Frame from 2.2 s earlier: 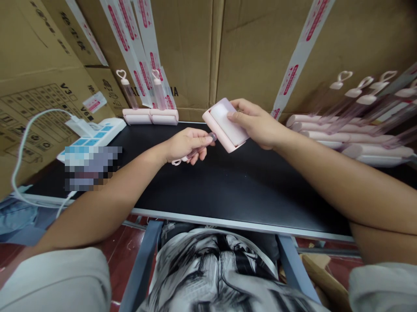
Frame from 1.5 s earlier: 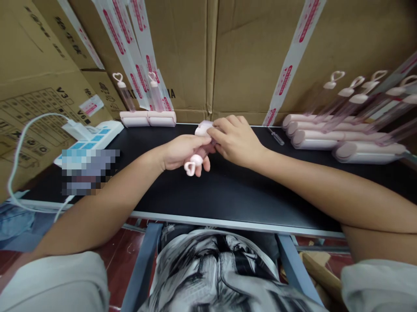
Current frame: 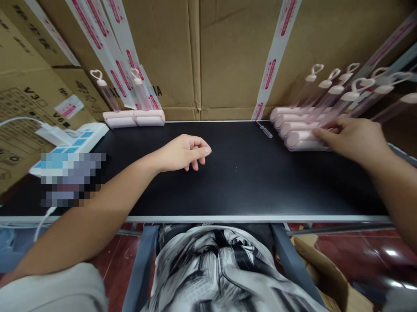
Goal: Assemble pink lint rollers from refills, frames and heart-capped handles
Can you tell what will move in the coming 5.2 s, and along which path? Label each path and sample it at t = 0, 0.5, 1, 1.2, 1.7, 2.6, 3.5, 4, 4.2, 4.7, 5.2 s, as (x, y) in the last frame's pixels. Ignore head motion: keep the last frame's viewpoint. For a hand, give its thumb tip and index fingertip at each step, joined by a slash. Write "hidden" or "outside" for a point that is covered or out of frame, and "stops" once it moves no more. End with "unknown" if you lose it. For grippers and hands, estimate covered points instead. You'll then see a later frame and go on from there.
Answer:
pink lint roller head with cover: (335, 139) (339, 142) (356, 141) stops
heart-capped translucent handle: (392, 111) (391, 101) (398, 117) stops
pink roller frame: (150, 114) (150, 114) (151, 115) (162, 117) (201, 128) (167, 110) (213, 145) (211, 154) (207, 157) (210, 158) (211, 153)
white lint refill roll: (150, 120) (150, 120) (151, 121) (163, 124) (210, 136) (170, 125) (212, 135) (208, 143) (207, 145) (210, 146) (205, 135)
translucent purple roller cover: hidden hidden hidden hidden (218, 131) hidden (194, 119) stops
translucent purple handle tube: (142, 96) (142, 96) (140, 90) (156, 93) (174, 112) (128, 86) (222, 165) (222, 174) (214, 179) (216, 181) (220, 172)
pink heart cap: (136, 76) (136, 76) (134, 76) (151, 78) (156, 100) (103, 57) (234, 188) (238, 197) (224, 206) (224, 208) (233, 195)
left hand: (212, 152)/(209, 156) (202, 152)/(198, 156) (152, 101)/(148, 106) (165, 106)/(159, 108) (188, 109)/(184, 125) (153, 85)/(152, 103) (191, 135)/(194, 122) (214, 144)/(212, 145) (215, 149)/(207, 151) (214, 146)/(208, 151) (206, 133)/(203, 140)
right hand: (316, 133)/(326, 135) (332, 129)/(345, 125) (233, 174)/(232, 170) (224, 166)/(222, 159) (210, 139)/(215, 129) (188, 124)/(188, 118) (214, 136)/(220, 134) (213, 143)/(219, 136) (218, 149)/(221, 138) (224, 153)/(224, 141) (219, 146)/(219, 138)

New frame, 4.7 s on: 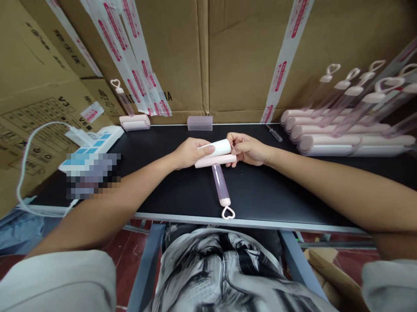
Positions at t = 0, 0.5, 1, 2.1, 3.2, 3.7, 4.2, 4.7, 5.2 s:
pink roller frame: (216, 160) (216, 156) (217, 153) (217, 153) (187, 117) (139, 97) (156, 103) (204, 136) (213, 149)
white lint refill roll: (216, 148) (212, 138) (197, 127) (183, 131) stops
translucent purple handle tube: (220, 183) (224, 175) (229, 169) (230, 170) (214, 129) (174, 86) (187, 96) (220, 140) (230, 146)
pink heart cap: (227, 210) (236, 197) (241, 191) (247, 191) (233, 131) (227, 130) (208, 112) stops
left hand: (220, 148)/(215, 154) (213, 135)/(210, 142) (197, 132)/(185, 123) (216, 146)/(212, 133) (211, 124)/(199, 127) (157, 83)/(159, 101) (171, 95)/(169, 110) (214, 127)/(216, 133) (227, 144)/(225, 149)
right hand: (230, 155)/(230, 144) (226, 148)/(226, 140) (227, 144)/(226, 145) (218, 140)/(226, 130) (225, 136)/(218, 128) (225, 134)/(228, 126) (207, 116)/(209, 116) (215, 153)/(219, 148) (225, 160)/(227, 155)

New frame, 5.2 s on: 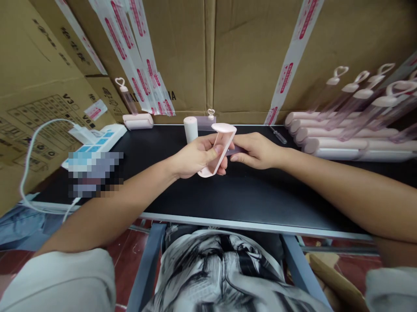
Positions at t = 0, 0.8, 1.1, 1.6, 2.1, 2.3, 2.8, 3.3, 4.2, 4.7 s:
pink roller frame: (218, 150) (164, 106) (165, 109) (155, 108) (162, 104) (168, 108) (202, 144) (233, 119) (203, 130) (203, 129)
white lint refill roll: (191, 129) (191, 129) (191, 129) (191, 129) (191, 129) (191, 129) (191, 129) (191, 129) (181, 132) (182, 132)
translucent purple handle tube: (235, 147) (230, 130) (231, 115) (219, 94) (220, 114) (220, 114) (215, 114) stops
round pink end plug: (190, 120) (190, 120) (190, 120) (190, 120) (190, 120) (190, 120) (190, 120) (190, 120) (179, 119) (178, 119)
left hand: (233, 145)/(230, 150) (169, 99)/(171, 108) (170, 102)/(170, 111) (164, 103)/(162, 109) (169, 95)/(168, 101) (169, 91)/(173, 104) (220, 138)/(201, 156) (188, 120)/(181, 107) (187, 130)/(183, 116) (187, 129)/(183, 116)
right hand: (230, 162)/(231, 156) (232, 138)/(236, 136) (227, 119)/(233, 117) (221, 95)/(223, 93) (218, 117)/(221, 113) (218, 121)/(221, 115) (217, 143)/(210, 132) (244, 121)/(248, 114) (217, 126)/(217, 126) (215, 118)/(210, 118)

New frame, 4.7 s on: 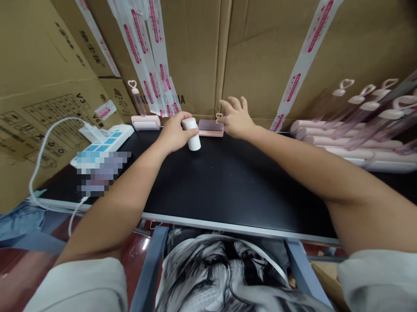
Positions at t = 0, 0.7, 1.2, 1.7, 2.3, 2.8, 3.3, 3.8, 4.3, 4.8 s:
white lint refill roll: (192, 134) (212, 137) (219, 147) (217, 150) stops
round pink end plug: hidden (221, 149) (234, 152) (233, 154) (237, 143) (213, 108) (210, 118) (211, 119) (215, 119) (215, 119)
round pink end plug: (189, 121) (202, 126) (205, 141) (202, 147) (199, 147) (202, 114) (203, 116) (204, 118) stops
left hand: (196, 132)/(192, 119) (214, 139)/(205, 123) (215, 146)/(201, 137) (211, 152)/(200, 142) (206, 153)/(198, 146) (206, 118)/(200, 114) (202, 126)/(204, 123) (201, 124)/(203, 122) (207, 122)/(208, 121) (208, 113)/(208, 111)
right hand: (222, 122)/(218, 122) (216, 146)/(214, 130) (232, 157)/(225, 145) (230, 156)/(226, 148) (238, 143)/(237, 138) (215, 110)/(208, 107) (210, 119)/(203, 116) (213, 116)/(207, 118) (234, 104)/(233, 100) (215, 139)/(214, 135)

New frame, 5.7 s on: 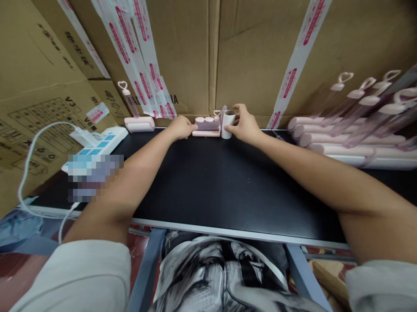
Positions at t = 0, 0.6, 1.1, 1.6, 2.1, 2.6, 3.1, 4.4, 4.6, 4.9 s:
pink lint roller: (139, 124) (139, 124) (170, 129) (222, 139) (191, 120) (201, 131) (191, 124) (188, 124) (191, 127) (181, 116)
translucent purple roller cover: hidden hidden hidden (227, 145) (253, 113) (238, 124) (235, 125) hidden hidden (239, 129)
pink heart cap: (124, 88) (124, 88) (140, 86) (170, 85) (130, 89) (144, 86) (128, 83) (126, 79) (130, 78) (110, 73)
left hand: (199, 129)/(192, 134) (183, 122)/(182, 124) unknown
right hand: (225, 129)/(230, 109) (220, 128)/(231, 108) (225, 135)/(227, 118) (218, 148)/(212, 134) (247, 127)/(252, 108) (237, 133)/(239, 118) (235, 131)/(235, 118) (224, 117)/(220, 116) (227, 117)/(224, 114) (228, 110)/(225, 110)

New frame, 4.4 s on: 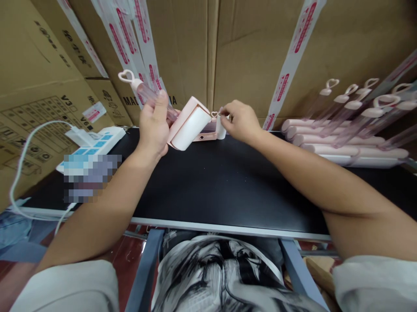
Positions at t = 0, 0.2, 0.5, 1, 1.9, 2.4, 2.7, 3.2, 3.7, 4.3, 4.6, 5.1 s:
white lint refill roll: (221, 127) (222, 126) (222, 120) (184, 125) (187, 120) (187, 120) (187, 120) (187, 120) (187, 120) (187, 120) (187, 120) hidden
translucent purple handle tube: hidden hidden hidden hidden (221, 110) (186, 127) (184, 126) (190, 123) (190, 123) (190, 123) (190, 123) hidden
pink lint roller: (189, 124) (191, 126) (181, 116) (171, 107) (169, 104) (167, 101) (168, 101) (174, 109) (199, 141) (187, 190) (182, 187) (186, 164)
pink heart cap: (129, 79) (133, 78) (113, 73) (92, 67) (89, 68) (83, 65) (84, 66) (97, 69) (158, 87) (226, 142) (223, 142) (265, 97)
left hand: (159, 84)/(167, 104) (160, 83)/(167, 104) (143, 76)/(153, 96) (124, 73)/(132, 92) (121, 72)/(133, 82) (122, 70)/(133, 76) (119, 71)/(133, 75) (134, 75)/(143, 90) (185, 103)/(185, 118) (216, 177)/(204, 175) (211, 176)/(200, 172) (204, 134)/(195, 140)
right hand: (222, 118)/(219, 117) (225, 118)/(222, 115) (226, 112)/(223, 112) (178, 107)/(174, 101) (220, 105)/(219, 102) (184, 115)/(182, 108) (189, 112)/(190, 105) (228, 127)/(235, 125) (222, 122)/(219, 122) (205, 149)/(218, 157) (201, 147)/(216, 153) (240, 95)/(251, 101)

